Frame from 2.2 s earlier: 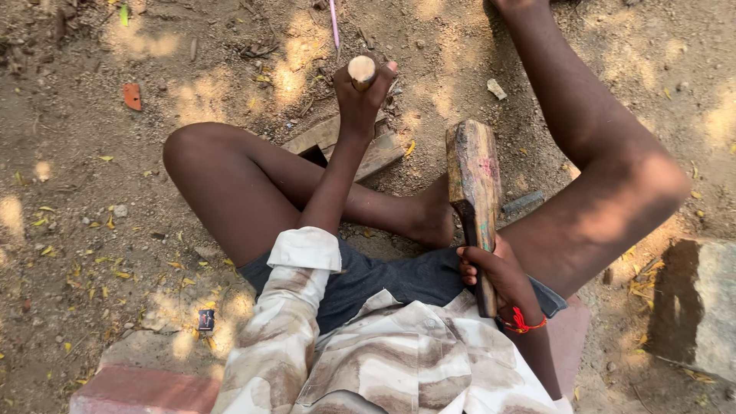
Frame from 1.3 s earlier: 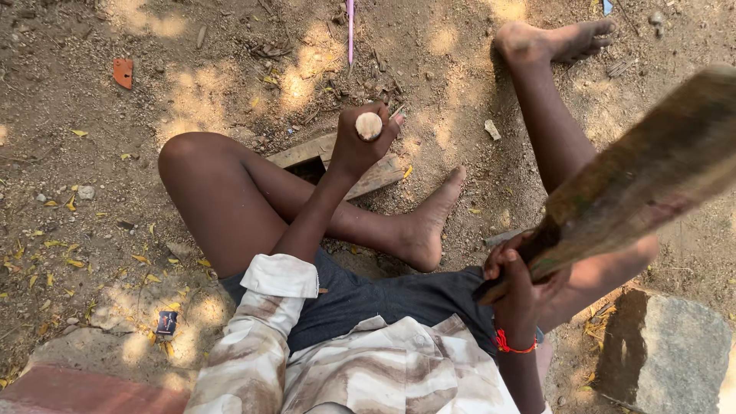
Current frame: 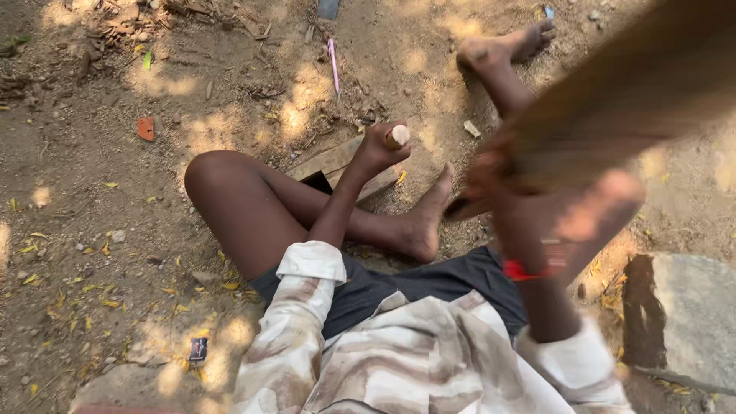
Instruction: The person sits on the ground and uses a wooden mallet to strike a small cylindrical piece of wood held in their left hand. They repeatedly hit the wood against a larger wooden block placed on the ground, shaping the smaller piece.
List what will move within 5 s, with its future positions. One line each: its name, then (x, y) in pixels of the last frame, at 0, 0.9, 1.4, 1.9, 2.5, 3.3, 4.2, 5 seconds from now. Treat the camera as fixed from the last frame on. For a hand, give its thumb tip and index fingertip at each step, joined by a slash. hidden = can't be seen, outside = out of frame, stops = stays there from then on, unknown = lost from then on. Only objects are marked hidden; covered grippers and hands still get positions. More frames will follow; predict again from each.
wooden mallet: (604, 115) (468, 187) (491, 178) (472, 204) (461, 203) (445, 200) (606, 150) (518, 162)
chisel with round wooden handle: (393, 140) (394, 136) (361, 115) (345, 114) (317, 113) (350, 103) (365, 109) (386, 126)
left hand: (408, 148)/(402, 139) (410, 143)/(405, 120) (404, 102)/(398, 113) (324, 110)/(331, 123) (295, 84)/(298, 112) (376, 95)/(359, 106) (386, 120)/(378, 102) (409, 122)/(398, 131)
right hand: (473, 171)/(488, 160) (448, 239)/(448, 234) (472, 234)/(468, 228) (467, 250)/(462, 247) (458, 232)/(452, 230) (440, 229)/(439, 228) (488, 123)/(504, 115) (487, 231)/(487, 227)

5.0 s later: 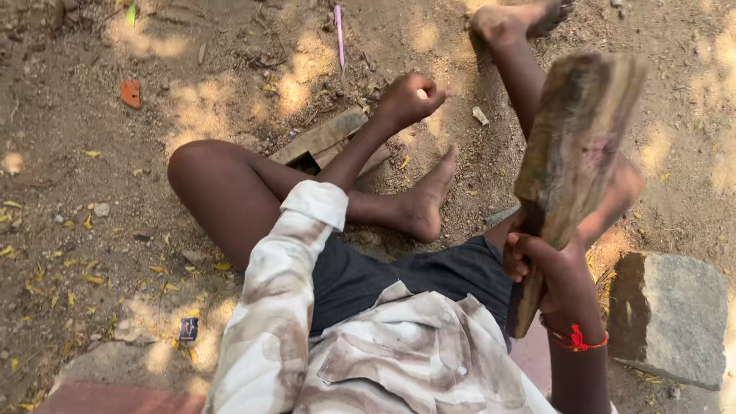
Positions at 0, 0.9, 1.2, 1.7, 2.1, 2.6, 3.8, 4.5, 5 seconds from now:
wooden mallet: (566, 173) (503, 202) (496, 190) (515, 204) (479, 207) (488, 204) (486, 208) (574, 84) (599, 61)
chisel with round wooden handle: (416, 99) (365, 94) (404, 45) (324, 80) (382, 52) (322, 39) (429, 47) (432, 71) (423, 88)
left hand: (443, 98)/(429, 106) (368, 67)/(360, 94) (426, 36)/(413, 61) (318, 39)/(331, 76) (378, 37)/(373, 44) outside/(290, 32) (463, 28)/(442, 45) (452, 90)/(439, 77) (423, 108)/(420, 99)
right hand: (514, 243)/(515, 237) (469, 248)/(470, 242) (470, 234)/(468, 230) (489, 242)/(486, 235) (463, 249)/(460, 242) (474, 237)/(468, 230) (476, 236)/(469, 231) (527, 139)/(535, 140) (546, 94)/(551, 94)

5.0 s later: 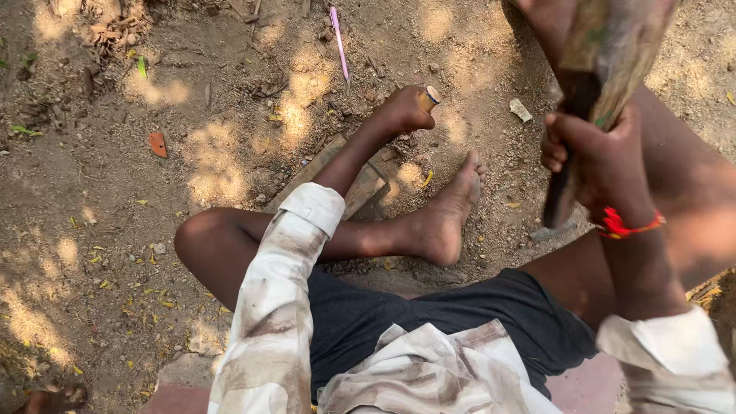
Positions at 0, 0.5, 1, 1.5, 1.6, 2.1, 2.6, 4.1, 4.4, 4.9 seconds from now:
wooden mallet: (606, 75) (622, 71) (657, 96) (634, 172) (659, 189) (560, 220) (558, 211) (411, 206) (487, 127) (379, 176)
chisel with round wooden handle: (423, 102) (419, 104) (424, 108) (385, 99) (354, 140) (321, 147) (329, 126) (311, 148) (328, 136) (348, 121)
left hand: (426, 126)/(423, 114) (422, 129)/(421, 114) (430, 129)/(431, 112) (408, 114)/(392, 118) (380, 139)/(362, 144) (342, 116)/(334, 135) (349, 96)/(345, 119) (341, 127)/(331, 138) (365, 127)/(340, 137) (376, 126)/(365, 122)
right hand: (540, 126)/(549, 122) (559, 122)/(569, 116) (615, 82)/(613, 100) (584, 247)/(587, 235) (602, 256)/(606, 242) (527, 276)/(539, 264) (534, 269)/(535, 266) (421, 273)/(429, 252) (437, 284)/(450, 244) (401, 282)/(418, 243)

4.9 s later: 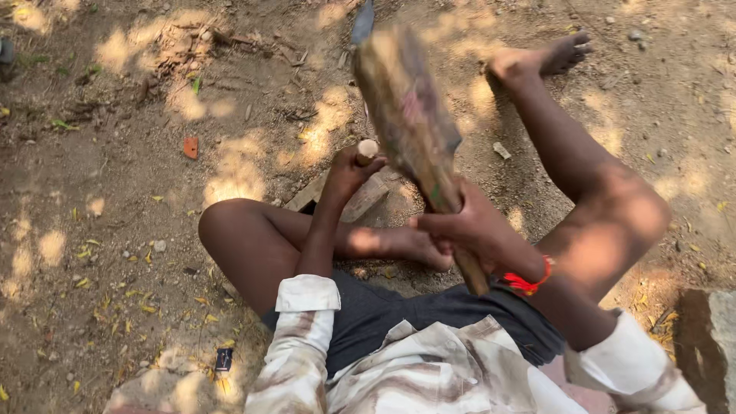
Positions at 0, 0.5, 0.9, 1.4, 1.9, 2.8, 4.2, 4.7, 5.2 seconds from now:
wooden mallet: (414, 138) (391, 177) (703, 69) (549, 128) (408, 167) (484, 197) (480, 264) (470, 250) (474, 252)
chisel with round wooden handle: (366, 154) (370, 152) (374, 150) (378, 143) (379, 144) (384, 141) (382, 170) (371, 159) (385, 143)
left hand: (387, 161)/(377, 159) (392, 157)/(384, 155) (396, 159)/(395, 155) (399, 154)/(393, 152) (403, 152)/(390, 155) (408, 153)/(399, 148) (419, 117)/(413, 137) (413, 115)/(407, 131) (402, 119)/(400, 145)
right hand: (415, 221)/(428, 201) (384, 220)/(404, 183) (624, 74)/(627, 90) (537, 249)/(539, 241) (402, 225)/(413, 215) (484, 262)/(491, 263) (478, 299)/(475, 295) (469, 284)/(466, 280) (476, 283)/(470, 276)

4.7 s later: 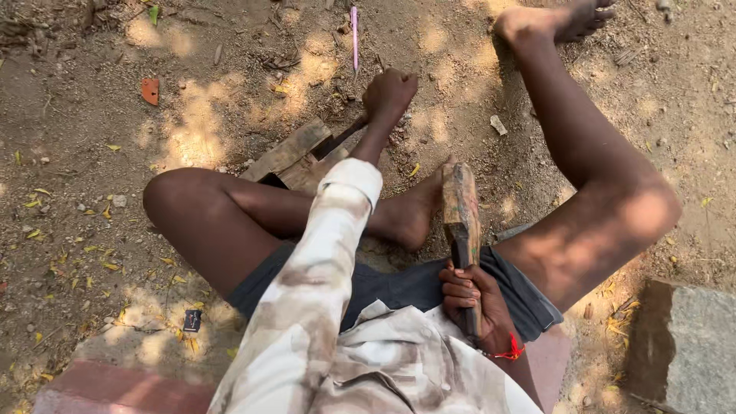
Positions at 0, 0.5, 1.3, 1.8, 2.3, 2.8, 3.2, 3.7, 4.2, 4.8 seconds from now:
wooden mallet: (462, 236) (467, 240) (465, 252) (464, 252) (459, 248) (450, 255) (456, 252) (455, 255) (457, 248) (469, 253)
chisel with round wooden handle: (362, 122) (379, 109) (422, 123) (336, 155) (408, 105) (371, 117) (391, 107) (325, 109) (368, 101) (345, 123)
left hand: (412, 73)/(405, 92) (400, 81)/(396, 112) (451, 104)/(439, 131) (302, 111)/(315, 154) (435, 84)/(423, 113) (386, 87)/(388, 121) (414, 100)/(407, 113) (289, 54)/(304, 85) (385, 71)/(391, 97) (377, 157)/(389, 157)
right hand: (458, 271)/(455, 267) (466, 273)/(460, 265) (459, 277)/(456, 272) (463, 281)/(456, 276) (461, 278)/(455, 274) (453, 285)/(447, 281) (455, 281)/(450, 277) (455, 275)/(449, 274) (457, 273)/(451, 272) (470, 274)/(465, 274)

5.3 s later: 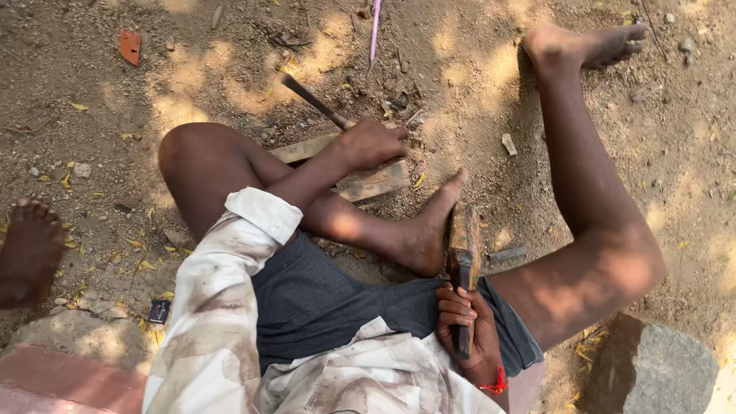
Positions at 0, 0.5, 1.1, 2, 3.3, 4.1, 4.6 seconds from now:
wooden mallet: (463, 265) (458, 256) (461, 257) (460, 256) (458, 252) (458, 254) (596, 233)
chisel with round wooden handle: (336, 117) (362, 79) (379, 98) (433, 94) (457, 102) (455, 103) (474, 112)
left hand: (392, 153)/(402, 155) (388, 77)/(394, 38) (413, 66)/(414, 51) (469, 86)/(469, 79) (482, 110)/(477, 105) (464, 121)/(473, 117) (482, 126)/(482, 119)
right hand: (462, 291)/(455, 288) (460, 286)/(453, 283) (461, 284)/(453, 280) (462, 282)/(453, 278) (458, 278)/(451, 274) (450, 279)/(443, 278) (505, 309)/(515, 277)

